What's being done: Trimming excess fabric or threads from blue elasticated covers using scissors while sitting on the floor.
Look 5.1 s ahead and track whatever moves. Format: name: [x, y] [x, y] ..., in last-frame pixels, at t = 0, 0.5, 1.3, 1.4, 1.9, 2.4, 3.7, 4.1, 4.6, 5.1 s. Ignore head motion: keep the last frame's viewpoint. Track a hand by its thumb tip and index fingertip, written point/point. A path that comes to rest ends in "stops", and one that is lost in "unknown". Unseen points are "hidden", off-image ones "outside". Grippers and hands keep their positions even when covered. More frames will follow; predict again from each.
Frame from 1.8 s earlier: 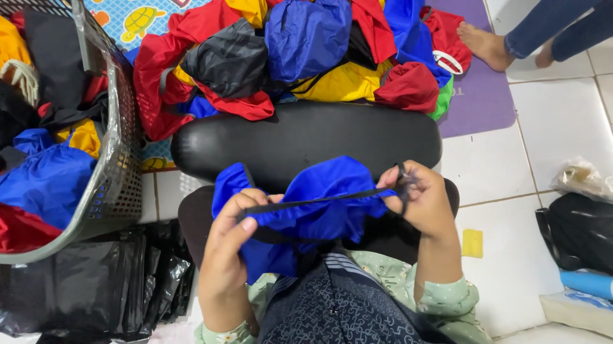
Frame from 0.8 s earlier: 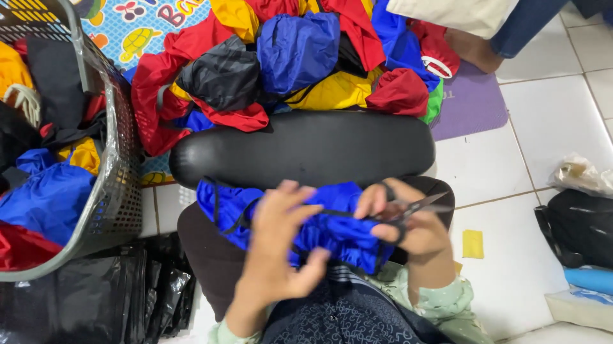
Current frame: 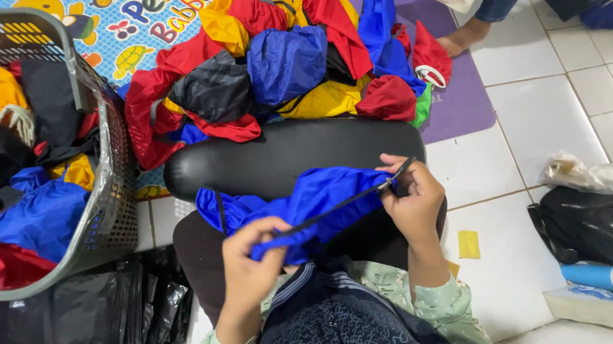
blue fabric cover with black elastic trim: [302, 210] [311, 223] [288, 223] [287, 223] [266, 226] [301, 226] [312, 193] [315, 205] stops
black-handled scissors: [395, 177] [426, 189] [405, 183] [399, 193] [378, 193] [495, 169] [342, 172] [369, 167] [371, 185] [374, 184]
left hand: [283, 239]/[288, 232] [252, 230]/[259, 219] [226, 219]/[235, 211] [225, 220]/[235, 212] [184, 231]/[188, 217] [144, 242]/[139, 233] [347, 221]/[302, 154] [310, 216]/[309, 213] [312, 209]/[319, 199] [312, 208]/[312, 192]
right hand: [378, 181]/[385, 170] [388, 203]/[401, 197] [370, 194]/[387, 183] [362, 200]/[382, 189] [352, 214]/[362, 206] [464, 193]/[460, 184] [323, 197]/[322, 182] [350, 190]/[351, 170] [351, 202]/[357, 190] [351, 195]/[359, 188]

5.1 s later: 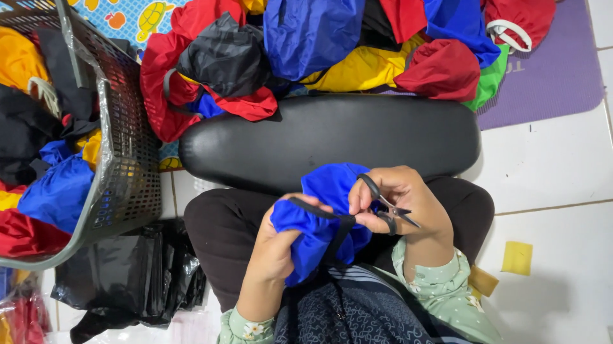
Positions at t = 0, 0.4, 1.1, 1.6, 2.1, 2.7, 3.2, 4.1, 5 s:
blue fabric cover with black elastic trim: [316, 220] [325, 202] [310, 200] [305, 193] [308, 193] [307, 191] [307, 190] stops
black-handled scissors: [387, 206] [374, 203] [344, 236] [358, 208] [356, 211] [352, 208] [351, 207] [358, 216] [361, 202]
left hand: [310, 222]/[315, 201] [350, 235]/[314, 185] [304, 206]/[301, 206] [305, 224]/[299, 214] [309, 226]/[303, 218] [308, 222]/[304, 224] [306, 221]/[300, 221] [316, 225]/[301, 222] [310, 219]/[299, 219]
right hand: [355, 217]/[367, 208] [341, 216]/[355, 205] [318, 223]/[332, 215] [376, 205]/[386, 200] [384, 209]/[388, 204] [374, 208]/[387, 204] [375, 208]/[389, 203] [383, 211]/[394, 211] [383, 192]/[397, 202]

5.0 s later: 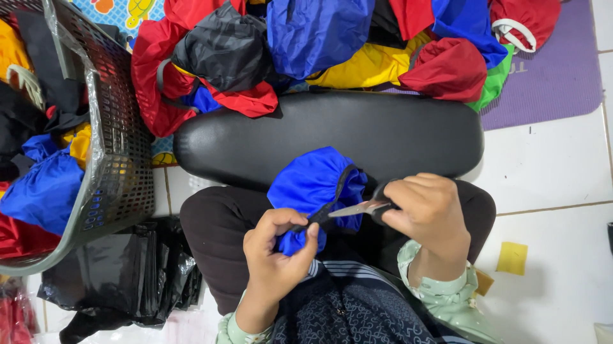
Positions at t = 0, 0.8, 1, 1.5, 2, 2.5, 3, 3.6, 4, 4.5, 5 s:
blue fabric cover with black elastic trim: [312, 191] [317, 186] [320, 192] [318, 196] [319, 194] [318, 194] [318, 193] [315, 195] [314, 197] [320, 195] [335, 191]
black-handled scissors: [366, 206] [361, 226] [352, 242] [367, 218] [366, 216] [363, 216] [361, 212] [353, 209] [391, 193] [372, 217] [370, 256]
left hand: [315, 225]/[303, 225] [335, 236]/[295, 222] [330, 221]/[316, 206] [330, 232]/[313, 233] [321, 237]/[301, 211] [325, 236]/[298, 218] [321, 232]/[297, 218] [312, 223]/[289, 214] [306, 226]/[302, 218] [301, 225]/[312, 224] [328, 220]/[324, 220]
right hand: [388, 196]/[403, 207] [345, 189]/[348, 191] [341, 215]/[348, 204] [356, 222]/[388, 209] [397, 206]/[402, 208] [388, 200]/[399, 209] [386, 198]/[401, 209] [386, 196]/[397, 212] [356, 205]/[378, 184] [356, 188]/[359, 181] [364, 211]/[371, 211]

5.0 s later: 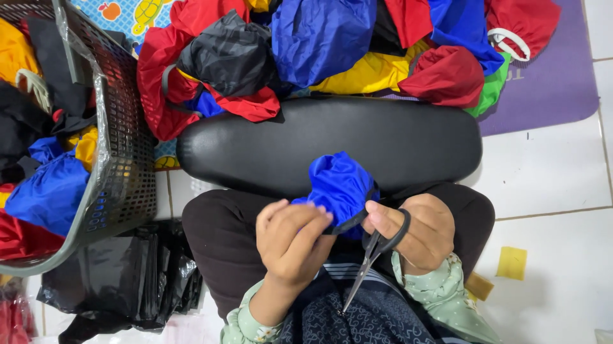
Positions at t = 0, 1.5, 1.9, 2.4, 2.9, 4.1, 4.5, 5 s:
blue fabric cover with black elastic trim: [337, 193] [306, 194] [300, 193] [295, 191] [291, 188] [314, 207] [346, 216] [348, 223]
black-handled scissors: [372, 256] [369, 214] [371, 213] [371, 214] [367, 207] [406, 213] [427, 170] [425, 163]
left hand: [331, 221]/[327, 221] [310, 225]/[283, 182] [312, 225]/[269, 182] [299, 223]/[250, 178] [287, 212]/[247, 169] [301, 225]/[285, 223] [292, 222]/[299, 241] [281, 214]/[300, 237]
right hand: [366, 212]/[373, 212] [346, 232]/[395, 212] [354, 225]/[402, 213] [364, 216]/[403, 214] [357, 210]/[398, 208] [389, 243]/[394, 229] [411, 207]/[414, 200] [409, 197]/[415, 194]

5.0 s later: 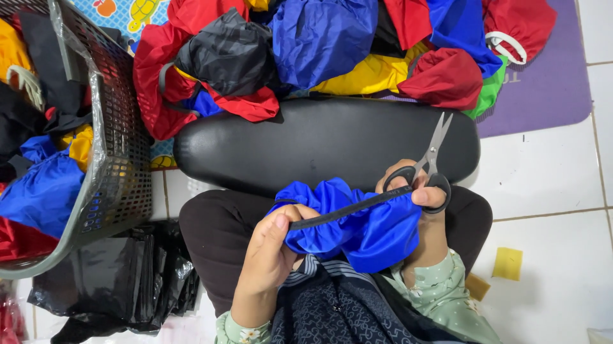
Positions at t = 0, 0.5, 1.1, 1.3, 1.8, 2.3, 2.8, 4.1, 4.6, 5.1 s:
blue fabric cover with black elastic trim: [350, 224] [393, 213] [390, 214] [379, 204] [341, 184] [337, 200] [330, 206] [321, 206] stops
black-handled scissors: [427, 164] [527, 154] [523, 150] [514, 165] [394, 199] [398, 177] [388, 165] [359, 207] [361, 202] [366, 200]
left hand: [282, 215]/[301, 238] [288, 226]/[291, 251] [274, 220]/[281, 248] [321, 249]/[274, 250] [306, 208]/[276, 238] [324, 216]/[308, 188] [326, 222]/[321, 195] [302, 221]/[307, 208] stops
right hand: [411, 198]/[416, 195] [417, 174]/[420, 174] [465, 182]/[463, 178] [467, 184]/[463, 178] [357, 215]/[361, 194] [381, 210]/[381, 215] [370, 187]/[370, 192] [341, 199]/[385, 205] [341, 189]/[383, 201] [363, 183]/[390, 200]

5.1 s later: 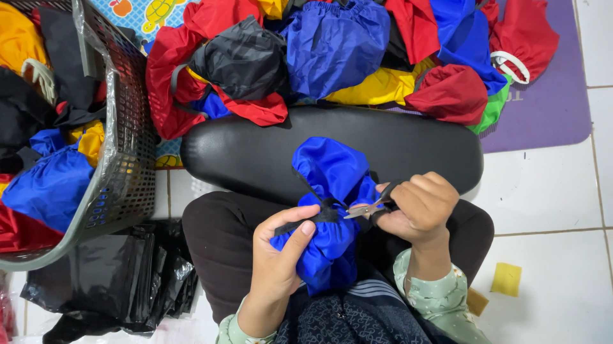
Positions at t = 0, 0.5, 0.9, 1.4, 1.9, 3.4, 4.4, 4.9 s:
blue fabric cover with black elastic trim: [329, 210] [327, 208] [327, 208] [326, 205] [326, 205] [329, 241] [329, 199] [352, 117]
black-handled scissors: [374, 206] [366, 211] [365, 209] [362, 211] [359, 211] hidden hidden hidden
left hand: [312, 224]/[316, 210] [313, 227]/[316, 212] [314, 227]/[316, 212] [316, 228]/[318, 212] [313, 227]/[310, 205] [294, 269]/[307, 270] outside/[325, 322] unknown
right hand: [372, 190]/[397, 208] [352, 203]/[399, 214] [352, 191]/[399, 220] [381, 189]/[400, 218] [358, 197]/[396, 219] [455, 289]/[457, 292] [365, 187]/[362, 180] [403, 96]/[407, 96]

